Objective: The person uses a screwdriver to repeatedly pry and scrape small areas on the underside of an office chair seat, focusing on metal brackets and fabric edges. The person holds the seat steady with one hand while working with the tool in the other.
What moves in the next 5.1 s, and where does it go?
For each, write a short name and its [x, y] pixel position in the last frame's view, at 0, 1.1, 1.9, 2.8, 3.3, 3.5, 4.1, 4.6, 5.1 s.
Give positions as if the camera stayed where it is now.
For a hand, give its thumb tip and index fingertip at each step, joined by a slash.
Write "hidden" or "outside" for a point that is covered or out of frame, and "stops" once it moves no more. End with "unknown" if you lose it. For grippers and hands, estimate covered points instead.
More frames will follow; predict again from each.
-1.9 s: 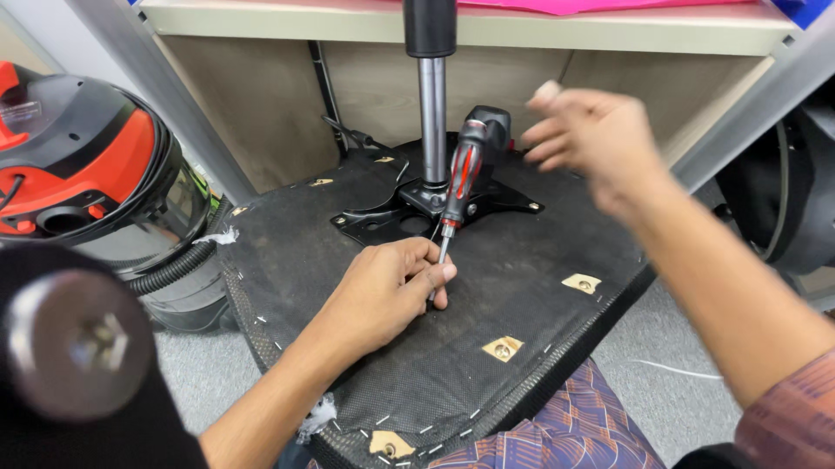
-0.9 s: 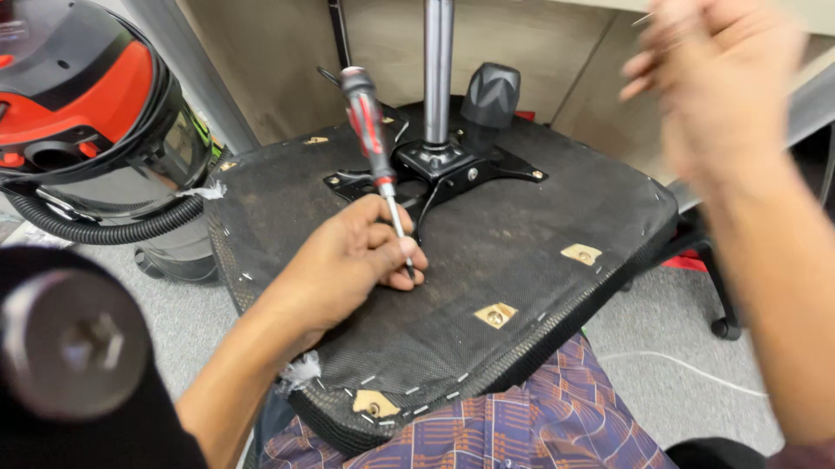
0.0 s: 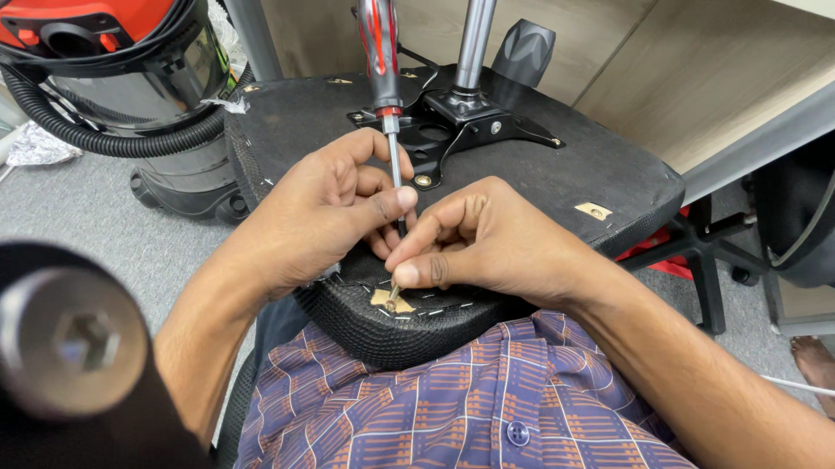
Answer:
red and black screwdriver: [388, 102] [379, 134] [422, 97] [441, 121] [416, 133] [407, 117] [433, 132] [421, 130] [427, 141]
small brass screw: [394, 293] [408, 301] hidden [402, 303] [407, 308] [407, 307] [405, 307] [409, 317] [403, 321]
left hand: [412, 197]/[412, 180] [421, 273]/[420, 215] [417, 312]/[424, 254] [398, 319]/[414, 274] [406, 326]/[412, 292] [408, 317]/[416, 279] [411, 332]/[417, 290] [409, 334]/[423, 288] [416, 343]/[420, 291]
right hand: [406, 275]/[398, 267] [424, 193]/[407, 154] [419, 38]/outside [452, 8]/outside outside outside outside outside outside

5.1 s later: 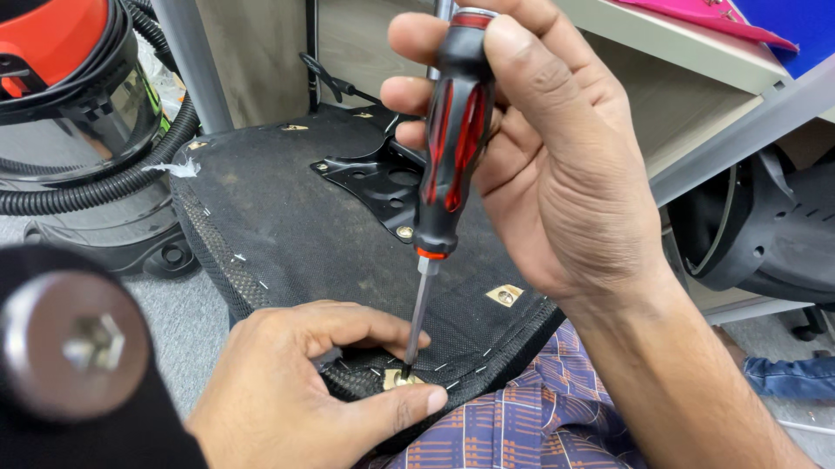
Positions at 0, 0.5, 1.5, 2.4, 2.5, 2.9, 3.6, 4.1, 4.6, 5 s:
red and black screwdriver: [440, 211] [417, 223] [433, 198] [445, 197] [458, 202] [465, 213] [470, 218] [463, 214] [449, 208] [450, 200]
small brass screw: [404, 380] hidden hidden hidden [422, 368] hidden hidden hidden [407, 378] [413, 379]
left hand: [424, 402]/[416, 345] [407, 414]/[399, 390] [411, 394]/[424, 349] [423, 385]/[434, 342] [428, 392]/[435, 347] [423, 402]/[434, 337] [413, 399]/[430, 345] [413, 405]/[432, 355] [417, 402]/[435, 347] [417, 395]/[439, 343]
right hand: [525, 38]/[479, 24] [451, 61]/[430, 31] [503, 22]/[434, 36] [510, 38]/[482, 21] [498, 38]/[486, 16] [504, 36]/[481, 17] [560, 30]/[494, 35] [564, 21]/[495, 31] [535, 41]/[487, 42] [532, 59]/[498, 51]

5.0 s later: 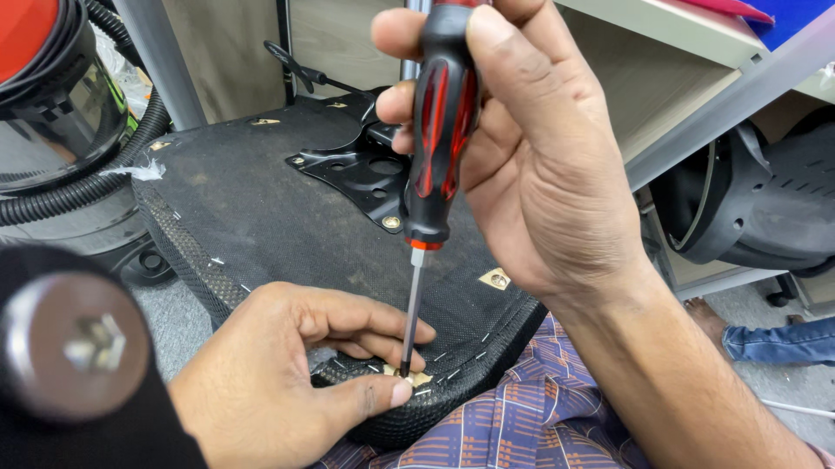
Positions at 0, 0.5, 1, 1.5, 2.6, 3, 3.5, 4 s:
red and black screwdriver: [431, 198] [429, 209] [429, 209] [416, 207] [408, 192] [424, 208] [429, 225] [453, 226]
left hand: [408, 399]/[429, 343] [420, 407]/[431, 352] [414, 405]/[422, 348] [406, 403]/[403, 365] [410, 379]/[414, 339] [413, 388]/[414, 341] [403, 426]/[406, 356] [403, 419]/[414, 356]
right hand: [508, 44]/[473, 38] [450, 51]/[438, 12] [508, 12]/[436, 14] [468, 27]/[434, 21] [446, 26]/outside [473, 21]/[436, 2] [472, 38]/[457, 39] [535, 55]/[494, 50]

